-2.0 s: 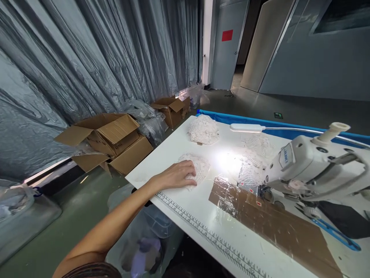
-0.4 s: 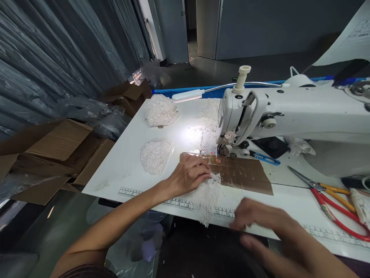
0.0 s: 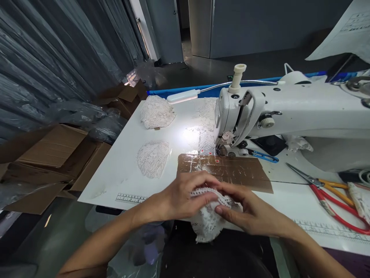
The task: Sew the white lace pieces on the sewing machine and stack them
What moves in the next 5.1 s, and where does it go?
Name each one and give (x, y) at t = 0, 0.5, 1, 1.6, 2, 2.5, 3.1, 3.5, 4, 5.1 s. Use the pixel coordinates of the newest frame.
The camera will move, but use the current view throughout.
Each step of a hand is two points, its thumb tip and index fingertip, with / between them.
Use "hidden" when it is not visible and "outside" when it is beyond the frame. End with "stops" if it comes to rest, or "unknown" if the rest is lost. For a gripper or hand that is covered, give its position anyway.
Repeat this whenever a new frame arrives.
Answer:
white lace piece: (208, 216) (201, 172) (202, 175) (208, 175) (199, 173) (211, 166) (209, 169) (204, 163) stops
left hand: (218, 197)/(222, 189) (192, 155)/(194, 151) (214, 166)/(213, 165) (214, 166)/(212, 166) (213, 156)/(209, 160) (211, 173)/(208, 168) (213, 167)/(211, 167) (214, 171)/(215, 172) stops
right hand: (218, 212)/(205, 187) (224, 162)/(219, 158) (227, 162)/(221, 160) (217, 170)/(210, 174) (207, 172)/(212, 174) (228, 161)/(221, 158) (230, 180)/(216, 174) (228, 183)/(214, 175) (224, 166)/(215, 158) (232, 165)/(220, 155)

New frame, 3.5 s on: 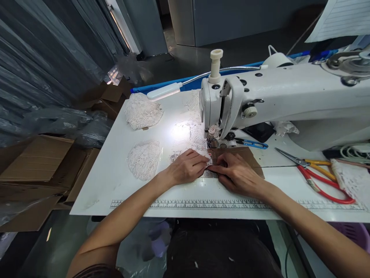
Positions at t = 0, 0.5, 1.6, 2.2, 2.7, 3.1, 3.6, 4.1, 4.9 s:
white lace piece: (197, 158) (195, 161) (195, 159) (193, 159) (195, 156) (198, 155) (200, 154) (199, 148) (199, 143)
left hand: (206, 166)/(208, 167) (208, 170)/(209, 170) (206, 168)/(207, 168) (206, 169)/(209, 168) (208, 168)/(206, 158) (207, 168)/(206, 158) (208, 166)/(206, 156) (209, 159)/(207, 151) (205, 156)/(208, 150)
right hand: (221, 175)/(208, 170) (217, 159)/(208, 152) (223, 157)/(211, 149) (224, 166)/(210, 163) (222, 167)/(208, 164) (221, 168)/(208, 164) (222, 168)/(208, 166) (219, 165)/(208, 160) (218, 165)/(206, 159)

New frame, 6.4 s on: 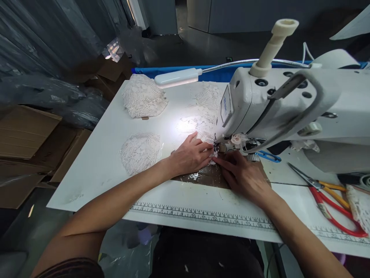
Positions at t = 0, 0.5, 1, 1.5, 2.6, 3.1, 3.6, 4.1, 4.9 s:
white lace piece: (203, 135) (204, 135) (205, 141) (204, 133) (203, 132) (202, 153) (202, 155) (205, 155) (204, 145)
blue thread snips: (267, 155) (267, 155) (259, 153) (238, 156) (217, 151) (234, 154) (254, 157) (277, 161) (266, 161)
left hand: (212, 159)/(214, 155) (211, 153)/(212, 148) (205, 159)/(206, 166) (215, 155)/(213, 143) (211, 153)/(214, 140) (210, 159)/(211, 153) (210, 146)/(211, 146) (208, 145)/(208, 147) (211, 151)/(212, 153)
right hand: (224, 168)/(213, 159) (235, 165)/(224, 157) (262, 158)/(257, 151) (233, 163)/(233, 165) (217, 151)/(221, 154) (225, 168)/(224, 167) (254, 165)/(248, 155) (251, 169)/(244, 162) (224, 170)/(216, 159)

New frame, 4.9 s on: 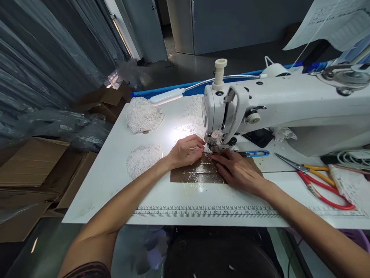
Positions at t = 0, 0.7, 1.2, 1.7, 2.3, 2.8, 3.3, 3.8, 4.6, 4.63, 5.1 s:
white lace piece: (198, 147) (197, 144) (198, 144) (196, 141) (196, 142) (195, 141) (193, 140) (192, 137) stops
left hand: (203, 151)/(204, 152) (206, 158)/(207, 158) (206, 161)/(210, 158) (203, 158)/(207, 159) (205, 159)/(208, 159) (204, 161)/(207, 162) (203, 164)/(206, 160) (204, 164)/(207, 155) (205, 164)/(207, 151) (205, 163)/(207, 151) (203, 141)/(206, 141)
right hand: (218, 166)/(210, 158) (220, 164)/(211, 159) (219, 163)/(209, 156) (221, 161)/(210, 156) (221, 163)/(210, 158) (218, 166)/(208, 159) (217, 165)/(209, 158) (217, 162)/(210, 156) (226, 157)/(225, 158) (227, 158)/(226, 157) (239, 157)/(235, 150)

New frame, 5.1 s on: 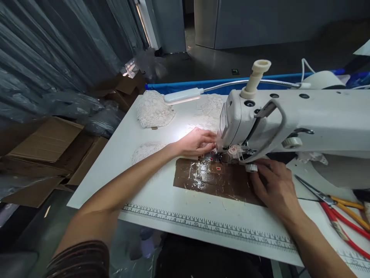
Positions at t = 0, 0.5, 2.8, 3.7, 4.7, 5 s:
white lace piece: (147, 153) (147, 153) (209, 192) (202, 179) (195, 174) (192, 171)
left hand: (214, 147)/(217, 147) (218, 124)/(220, 117) (182, 171)/(181, 166) (198, 157)/(203, 149) (218, 182)/(219, 179) (214, 182)/(216, 178)

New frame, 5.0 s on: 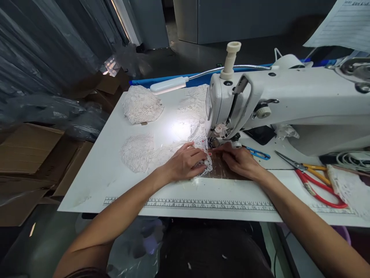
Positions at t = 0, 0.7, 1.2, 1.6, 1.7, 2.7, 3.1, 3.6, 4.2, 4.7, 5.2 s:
white lace piece: (185, 158) (185, 159) (186, 156) (186, 156) (186, 156) (190, 152) stops
left hand: (206, 166)/(207, 162) (206, 166)/(206, 168) (205, 165)/(205, 166) (206, 166)/(207, 165) (206, 165)/(207, 164) (206, 155)/(209, 151) stops
right hand: (225, 155)/(213, 152) (217, 161)/(206, 153) (223, 160)/(211, 151) (219, 167)/(207, 164) (219, 168)/(207, 164) (218, 165)/(207, 159) (216, 166)/(206, 159) (220, 162)/(210, 157) (221, 161)/(210, 155) (219, 164)/(209, 161) (224, 159)/(214, 153)

